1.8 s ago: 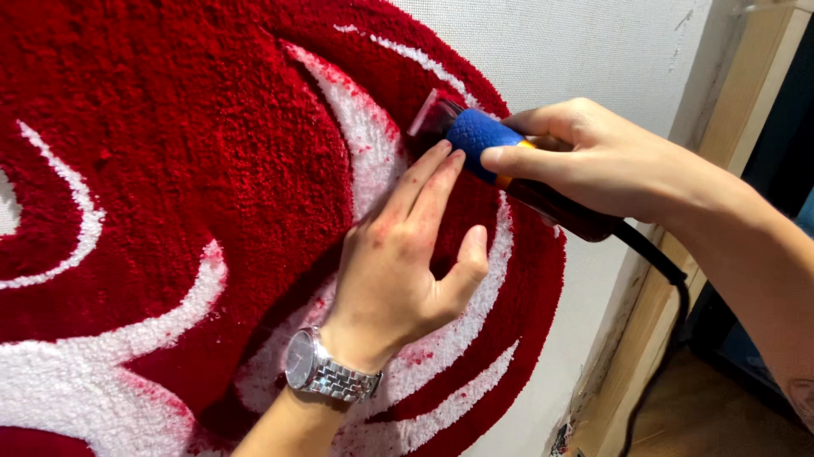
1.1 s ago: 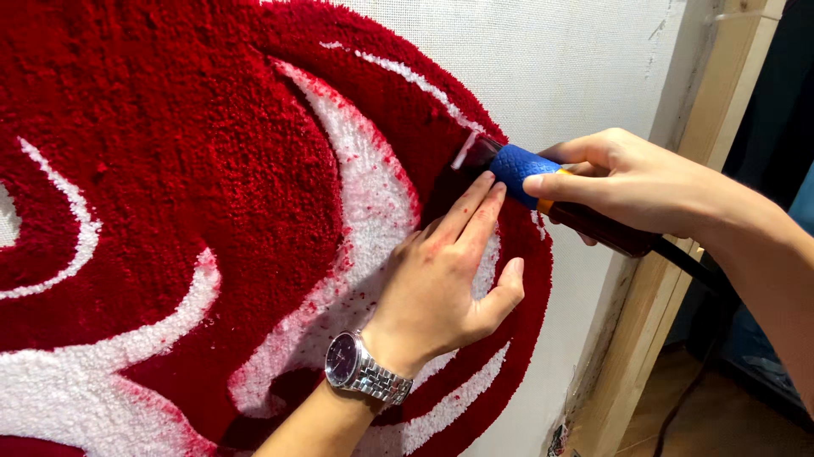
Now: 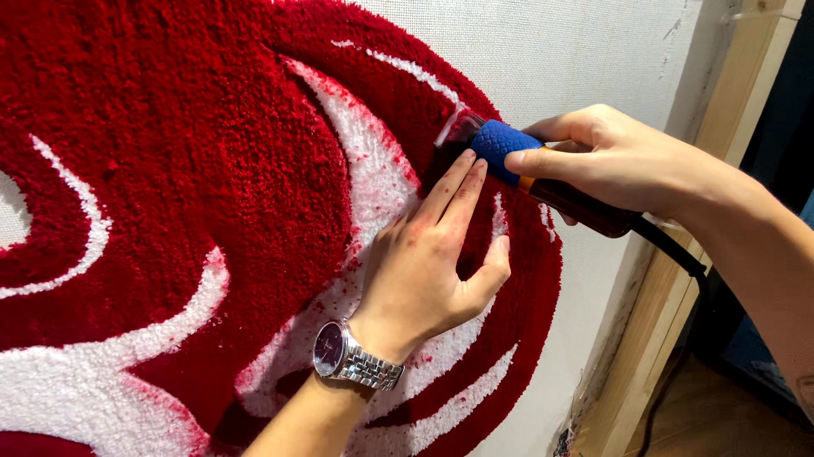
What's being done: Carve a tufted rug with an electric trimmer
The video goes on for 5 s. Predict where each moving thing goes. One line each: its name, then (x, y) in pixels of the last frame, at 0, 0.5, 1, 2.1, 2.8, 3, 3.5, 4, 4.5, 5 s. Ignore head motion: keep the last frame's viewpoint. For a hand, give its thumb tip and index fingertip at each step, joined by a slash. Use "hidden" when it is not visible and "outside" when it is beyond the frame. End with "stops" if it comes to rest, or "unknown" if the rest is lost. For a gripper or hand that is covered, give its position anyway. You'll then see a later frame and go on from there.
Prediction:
electric trimmer with blue grip tape: (532, 174) (542, 180) (544, 181) (527, 169) (528, 174) (524, 172) (528, 191) (497, 200) (491, 186) (497, 194)
left hand: (500, 245)/(483, 163) (506, 253)/(491, 170) (511, 253)/(497, 172) (497, 236)/(478, 157) (498, 243)/(481, 163) (495, 240)/(476, 159) (504, 249)/(491, 166) (493, 240)/(474, 161) (488, 231)/(469, 148) (491, 236)/(471, 157)
right hand: (507, 161)/(539, 191) (517, 169)/(552, 199) (520, 171)/(523, 193) (505, 158)/(522, 181) (508, 164)/(507, 182) (505, 160)/(505, 180) (514, 178)/(509, 191) (489, 177)/(478, 190) (484, 161)/(478, 183) (488, 171)/(477, 193)

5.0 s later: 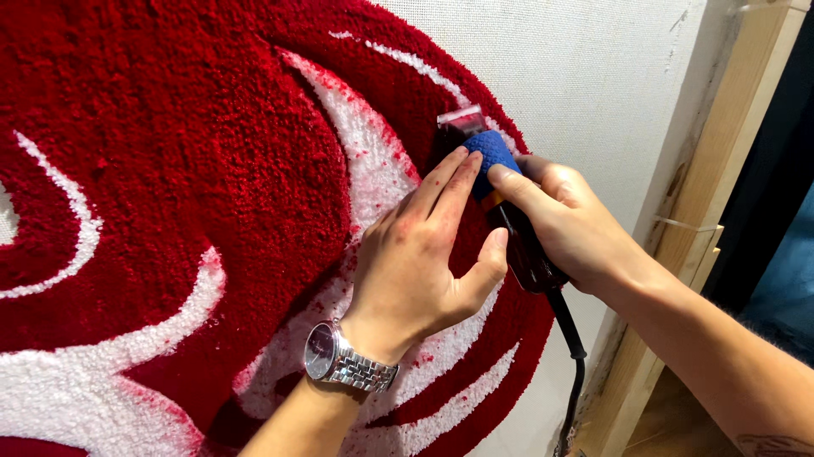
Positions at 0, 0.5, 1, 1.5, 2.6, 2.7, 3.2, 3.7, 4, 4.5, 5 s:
electric trimmer with blue grip tape: (504, 194) (498, 183) (497, 171) (497, 207) (566, 278) (571, 290) (573, 329) (575, 344) (578, 347) (564, 345) (554, 362)
left hand: (498, 239)/(478, 155) (497, 230)/(472, 144) (495, 219)/(471, 131) (490, 236)/(470, 169) (442, 249)/(426, 205) (444, 251)/(421, 196) (510, 276)/(495, 210) (509, 240)/(478, 160) (512, 284)/(504, 217) (495, 340)/(487, 312) (484, 362)/(476, 355)
right hand: (494, 170)/(482, 192) (488, 155)/(487, 186) (486, 142)/(493, 180) (489, 183)/(479, 200) (564, 266)/(545, 247) (569, 276)/(548, 265) (573, 311)/(549, 307) (575, 329)/(550, 314) (569, 337)/(558, 302) (551, 351)/(544, 307) (541, 362)/(541, 319)

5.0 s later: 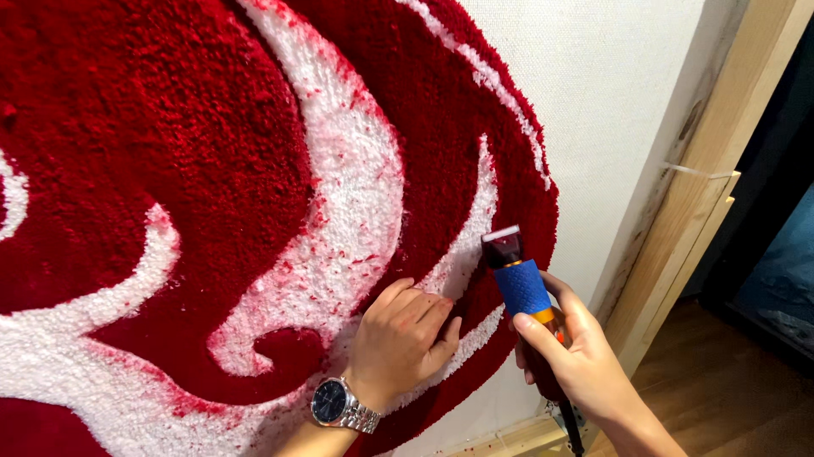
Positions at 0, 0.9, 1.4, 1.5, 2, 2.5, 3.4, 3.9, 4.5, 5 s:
electric trimmer with blue grip tape: (534, 317) (460, 367) (419, 389) (416, 389) (413, 388) (415, 385) (417, 378) (421, 374) stops
left hand: (458, 319)/(451, 311) (434, 341)/(426, 322) (411, 353)/(404, 334) (408, 352)/(404, 338) (407, 349)/(396, 356) (409, 344)/(397, 354) (414, 338)/(400, 350) (416, 332)/(402, 350) (422, 325)/(409, 338) (422, 332)/(403, 349)
right hand: (520, 318)/(524, 274) (450, 364)/(446, 340) (421, 357)/(398, 363) (419, 357)/(399, 372) (416, 355)/(394, 367) (418, 351)/(397, 368) (424, 342)/(400, 365) (432, 340)/(402, 371) stops

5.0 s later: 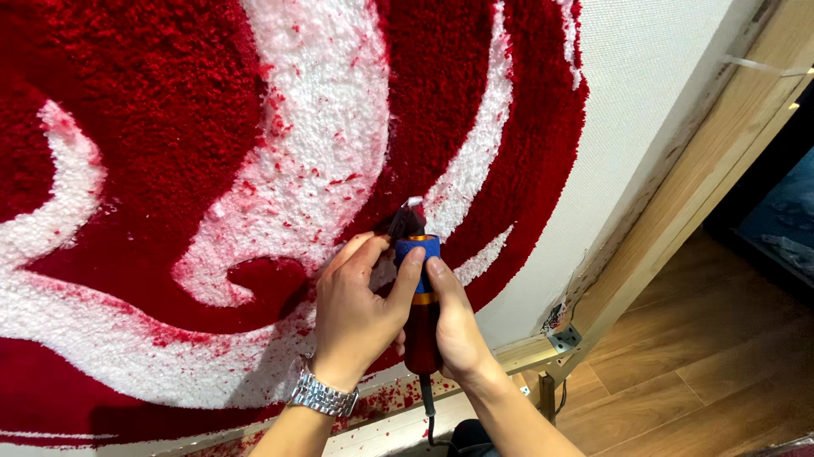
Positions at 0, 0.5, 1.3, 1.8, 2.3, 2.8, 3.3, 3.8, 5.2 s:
electric trimmer with blue grip tape: (422, 296) (427, 288) (431, 286) (437, 278) (441, 269) (441, 278) (446, 266) (444, 276) (458, 251)
left hand: (418, 254)/(398, 272) (422, 244)/(404, 260) (427, 241)/(413, 253) (431, 232)/(418, 245) (438, 224)/(422, 237) (436, 235)/(420, 243) (442, 223)/(422, 237) (440, 233)/(422, 242) (455, 206)/(434, 225)
right hand: (432, 260)/(399, 297) (437, 251)/(402, 290) (444, 249)/(409, 294) (447, 239)/(409, 284) (456, 231)/(414, 273) (452, 241)/(417, 290) (455, 230)/(425, 261) (452, 239)/(421, 276) (469, 214)/(438, 243)

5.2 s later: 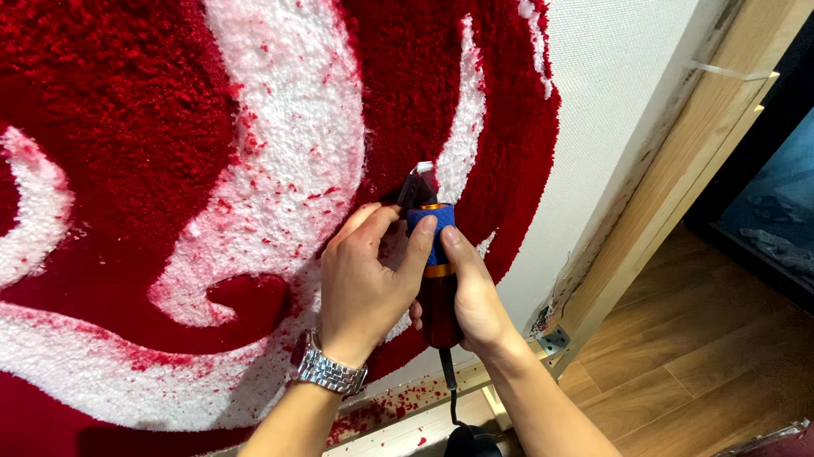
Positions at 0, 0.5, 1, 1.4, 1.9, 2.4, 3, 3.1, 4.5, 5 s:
electric trimmer with blue grip tape: (436, 267) (442, 261) (446, 251) (440, 276) (437, 276) (438, 261) (445, 250) (446, 248) (456, 237) (459, 234)
left hand: (430, 223)/(411, 241) (436, 214)/(417, 232) (442, 204)/(422, 221) (434, 236)/(417, 245) (428, 236)/(409, 255) (431, 218)/(409, 246) (439, 206)/(416, 230) (439, 203)/(415, 230) (447, 190)/(423, 212) (451, 188)/(428, 208)
right hand: (447, 229)/(417, 258) (453, 220)/(416, 263) (458, 211)/(422, 255) (446, 239)/(422, 261) (442, 238)/(418, 264) (443, 224)/(421, 249) (453, 209)/(429, 241) (454, 208)/(428, 238) (461, 198)/(436, 224) (467, 190)/(441, 219)

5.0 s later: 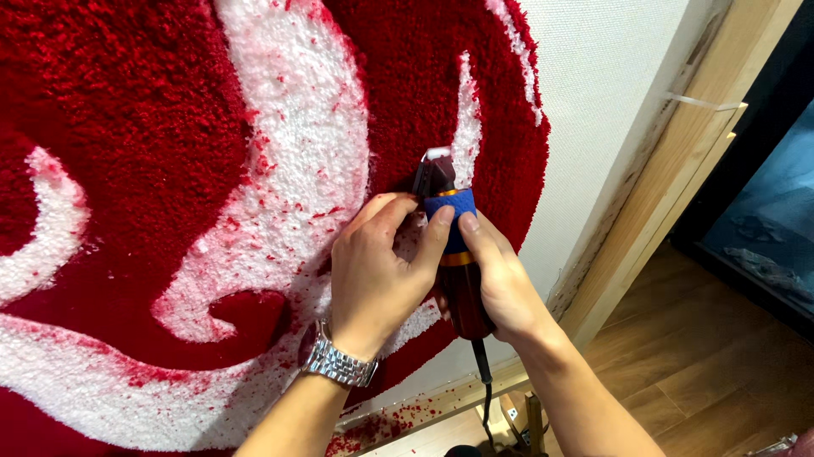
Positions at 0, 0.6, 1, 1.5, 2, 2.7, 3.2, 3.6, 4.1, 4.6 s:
electric trimmer with blue grip tape: (457, 255) (458, 257) (460, 248) (463, 241) (465, 234) (468, 238) (470, 227) (470, 219) (468, 228) (472, 213)
left hand: (449, 213)/(427, 230) (448, 216)/(420, 244) (449, 206)/(419, 237) (453, 197)/(424, 225) (453, 189)/(426, 219) (457, 195)/(433, 215) (457, 192)/(433, 209) (456, 192)/(437, 199) (454, 193)/(437, 197) (457, 196)/(438, 206)
right hand: (464, 214)/(439, 240) (463, 216)/(440, 244) (467, 206)/(442, 238) (471, 197)/(445, 228) (472, 189)/(446, 218) (474, 196)/(454, 225) (473, 184)/(456, 213) (475, 176)/(453, 202) (472, 186)/(456, 215) (474, 173)/(457, 196)

